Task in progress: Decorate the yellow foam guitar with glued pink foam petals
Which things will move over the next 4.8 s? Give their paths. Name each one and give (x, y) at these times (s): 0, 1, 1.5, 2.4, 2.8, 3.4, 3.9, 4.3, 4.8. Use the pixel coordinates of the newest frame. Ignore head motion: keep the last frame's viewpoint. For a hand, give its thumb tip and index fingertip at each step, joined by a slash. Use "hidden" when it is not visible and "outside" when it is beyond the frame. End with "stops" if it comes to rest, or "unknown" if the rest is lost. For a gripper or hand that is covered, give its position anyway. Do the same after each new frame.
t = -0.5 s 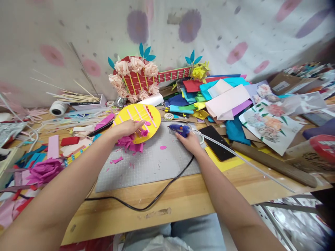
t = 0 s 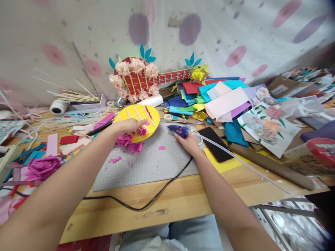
pink foam petal: (162, 148) (162, 148) (162, 148) (162, 148) (161, 146) (162, 146) (163, 146) (165, 142) (167, 143)
left hand: (150, 121)/(144, 132) (151, 116)/(145, 122) (151, 115)/(141, 107) (211, 138)/(216, 135) (163, 149)/(164, 145) (162, 149)/(161, 148) (165, 147)/(160, 145) (166, 142)/(158, 141) (170, 144)/(166, 141)
right hand: (175, 134)/(178, 136) (175, 135)/(179, 135) (175, 134)/(178, 135) (181, 131)/(188, 134) (177, 133)/(178, 136) (176, 135)/(179, 136) (175, 136)/(175, 138) (167, 143)/(169, 137) (168, 143)/(170, 139)

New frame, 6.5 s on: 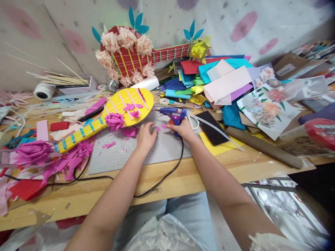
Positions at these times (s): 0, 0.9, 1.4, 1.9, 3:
blue hot glue gun: (173, 114) (179, 115) (176, 120) stops
right hand: (165, 126)/(170, 123) (174, 122)/(177, 126) (171, 125)/(178, 132) (171, 125)/(179, 132) (172, 126)/(181, 132)

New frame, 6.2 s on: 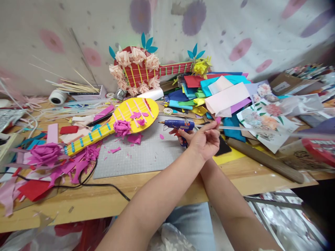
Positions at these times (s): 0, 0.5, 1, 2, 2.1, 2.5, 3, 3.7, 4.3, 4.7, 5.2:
blue hot glue gun: (179, 125) hidden hidden (167, 132) (167, 132) (167, 132) (172, 132) (181, 130) (175, 135) stops
pink foam petal: (218, 121) (203, 129) (187, 136) (187, 147) (188, 149) (189, 150) (189, 154) (156, 135) (153, 133) stops

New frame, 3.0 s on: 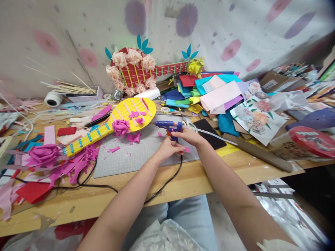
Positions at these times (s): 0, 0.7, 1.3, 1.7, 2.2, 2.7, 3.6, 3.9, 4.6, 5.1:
blue hot glue gun: (171, 127) (178, 125) (172, 130) (173, 130) (172, 131) (174, 130) (171, 122) (174, 120) stops
pink foam petal: (187, 150) (155, 133) (151, 131) (151, 131) (151, 132) (151, 132) (133, 115) (130, 116) (139, 115) (140, 115)
left hand: (189, 149)/(181, 136) (153, 133)/(149, 131) (151, 130)/(145, 130) (151, 131)/(145, 130) (151, 131)/(145, 130) (151, 131)/(145, 130) (138, 120)/(129, 115) (133, 121)/(127, 113) (139, 125)/(143, 114) (139, 124)/(144, 112)
right hand: (171, 133)/(168, 130) (173, 128)/(174, 133) (168, 134)/(173, 140) (168, 135)/(173, 141) (167, 136)/(173, 143) (168, 133)/(173, 141) (166, 127)/(171, 127) (168, 139)/(174, 137) (140, 127)/(139, 118) (142, 124)/(142, 118)

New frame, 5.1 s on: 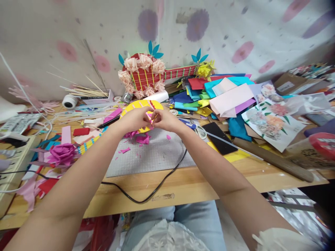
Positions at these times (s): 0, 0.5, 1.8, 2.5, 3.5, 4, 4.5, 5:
left hand: (150, 126)/(154, 115) (151, 123)/(155, 117) (142, 125)/(151, 122) (143, 122)/(145, 111) (147, 125)/(149, 114) (147, 124)/(150, 112) (150, 122)/(156, 109) (169, 137)/(169, 134)
right hand: (152, 126)/(152, 120) (157, 113)/(161, 110) (153, 118)/(155, 115) (151, 121)/(153, 117) (154, 123)/(153, 117) (160, 120)/(161, 115) (178, 133)/(178, 131) (185, 132)/(193, 139)

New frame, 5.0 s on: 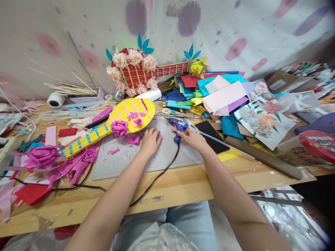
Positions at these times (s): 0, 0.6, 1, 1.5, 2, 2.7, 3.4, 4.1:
blue hot glue gun: (180, 125) (177, 121) (174, 120) (178, 126) (173, 131) (172, 131) (172, 132) (173, 125)
pink foam petal: (159, 136) (155, 134) (154, 134) (153, 131) stops
left hand: (161, 136)/(161, 133) (157, 134)/(154, 130) (154, 132)/(152, 132) stops
right hand: (177, 131)/(185, 139) (176, 130)/(182, 126) (171, 129)/(174, 126) (172, 132)/(174, 134) (169, 134)/(173, 141) (168, 134)/(170, 138) (169, 136)/(171, 138) (168, 127)/(172, 127)

